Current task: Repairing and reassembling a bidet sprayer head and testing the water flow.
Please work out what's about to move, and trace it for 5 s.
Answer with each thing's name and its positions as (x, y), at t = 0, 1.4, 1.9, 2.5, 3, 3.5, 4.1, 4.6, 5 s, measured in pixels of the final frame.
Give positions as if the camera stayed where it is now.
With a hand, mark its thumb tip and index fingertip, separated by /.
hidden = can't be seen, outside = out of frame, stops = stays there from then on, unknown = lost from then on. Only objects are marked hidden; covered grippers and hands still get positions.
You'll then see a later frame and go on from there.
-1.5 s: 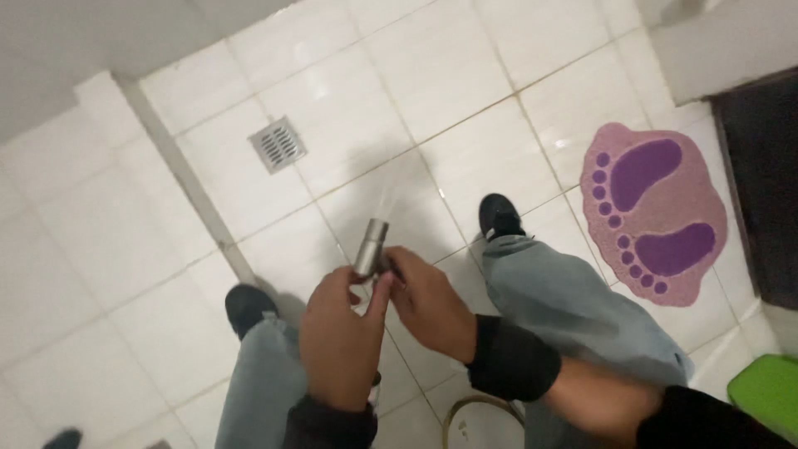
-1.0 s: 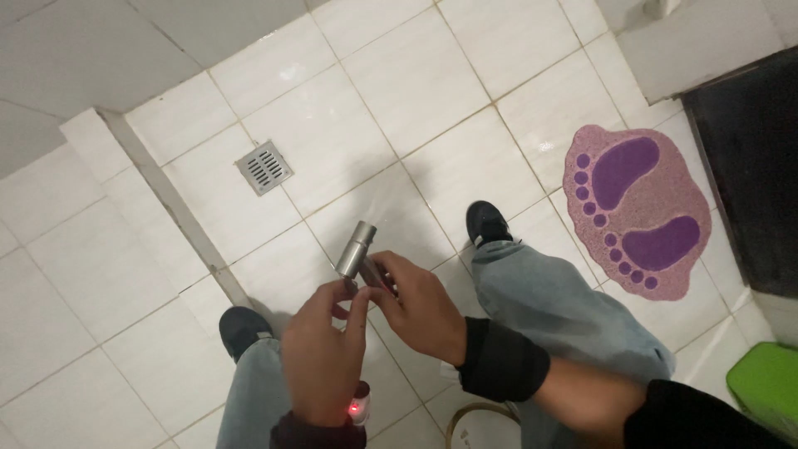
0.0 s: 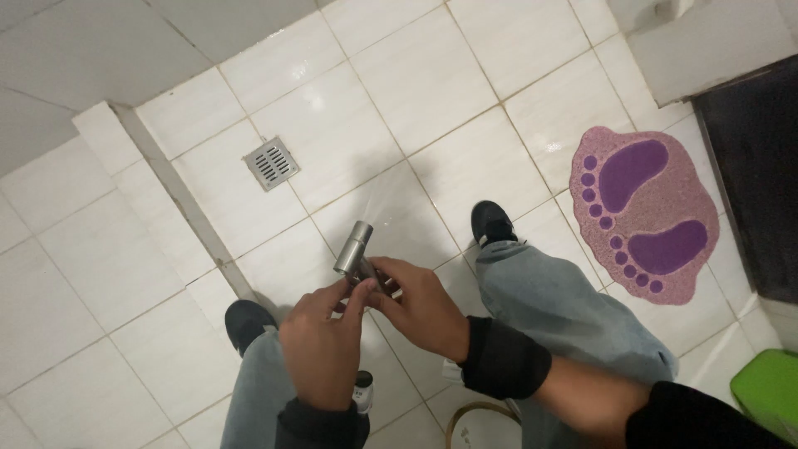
silver metal bidet sprayer with hose: (353, 254) (361, 251) (367, 249) (366, 245) (360, 253) (365, 250) (368, 248) (364, 246) (361, 254)
right hand: (362, 290)/(357, 267) (367, 285)/(364, 267) (368, 290)/(369, 260) (374, 281)/(372, 252) (369, 283)/(365, 258) stops

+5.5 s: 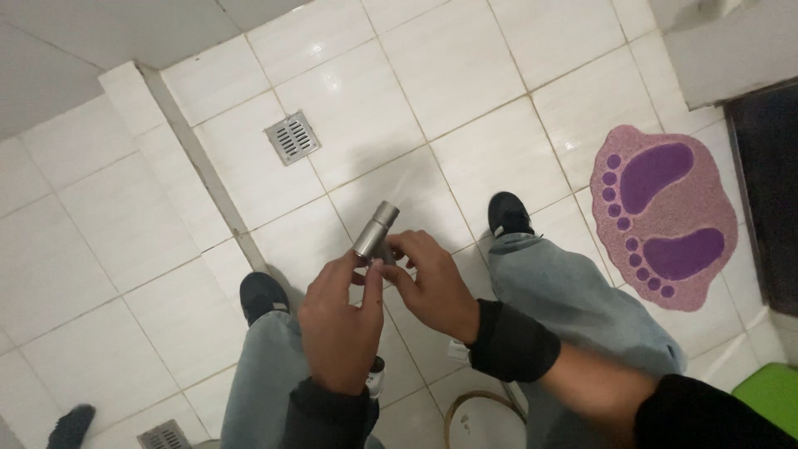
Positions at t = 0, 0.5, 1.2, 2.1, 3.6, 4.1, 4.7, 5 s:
left hand: (377, 266)/(360, 253) (384, 264)/(367, 252) (391, 265)/(374, 256) (393, 262)/(378, 253) (384, 267)/(376, 255) (392, 268)/(373, 255) (388, 263)/(367, 261) (392, 266)/(366, 259)
right hand: (384, 268)/(381, 246) (381, 265)/(380, 245) (382, 264)/(375, 258) (381, 263)/(377, 260) (383, 264)/(386, 253) (387, 273)/(385, 261) (386, 280)/(391, 269) (387, 278)/(391, 267)

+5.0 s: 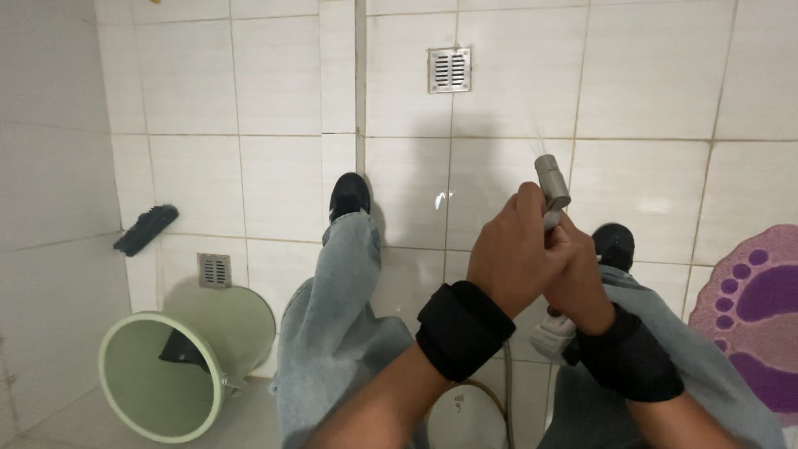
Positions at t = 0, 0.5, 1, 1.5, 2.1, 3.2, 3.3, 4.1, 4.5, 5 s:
left hand: (561, 231)/(538, 212) (562, 229)/(544, 206) (557, 227)/(549, 200) (557, 225)/(549, 200) (553, 225)/(546, 206) stops
right hand: (524, 242)/(532, 233) (535, 232)/(542, 219) (544, 222)/(544, 218) (544, 220)/(541, 217) (542, 224)/(539, 222) (533, 229)/(533, 221) (535, 229)/(534, 227) (532, 233)/(528, 229) (531, 235)/(531, 230) (539, 227)/(537, 226)

